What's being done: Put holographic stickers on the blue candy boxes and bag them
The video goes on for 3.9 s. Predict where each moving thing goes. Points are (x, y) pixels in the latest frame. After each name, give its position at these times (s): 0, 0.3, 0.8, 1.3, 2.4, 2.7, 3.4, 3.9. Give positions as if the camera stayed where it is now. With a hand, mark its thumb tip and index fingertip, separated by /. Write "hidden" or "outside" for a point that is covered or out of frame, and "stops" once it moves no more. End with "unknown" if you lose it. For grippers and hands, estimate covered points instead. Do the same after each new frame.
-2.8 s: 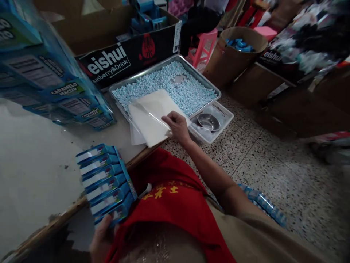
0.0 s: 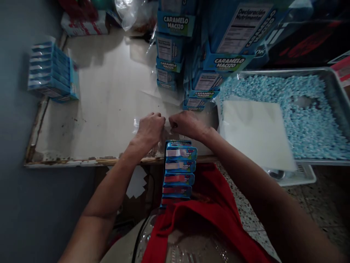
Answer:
clear plastic bag: (163, 113) (169, 121) (176, 130) (172, 130) (182, 125) (183, 116) (184, 113) (184, 116)
left hand: (159, 126)/(162, 129) (166, 133)/(167, 135) (161, 138)/(162, 142) (159, 146)/(164, 147) (169, 159)/(173, 164) (165, 148)/(160, 149) (167, 140)/(167, 147) (163, 149)/(164, 153)
right hand: (174, 126)/(172, 128) (190, 135)/(189, 137) (196, 140)/(193, 142) (200, 148)/(197, 153) (205, 168)/(203, 168) (202, 157)/(205, 158) (200, 155)/(199, 161) (203, 156)/(202, 162)

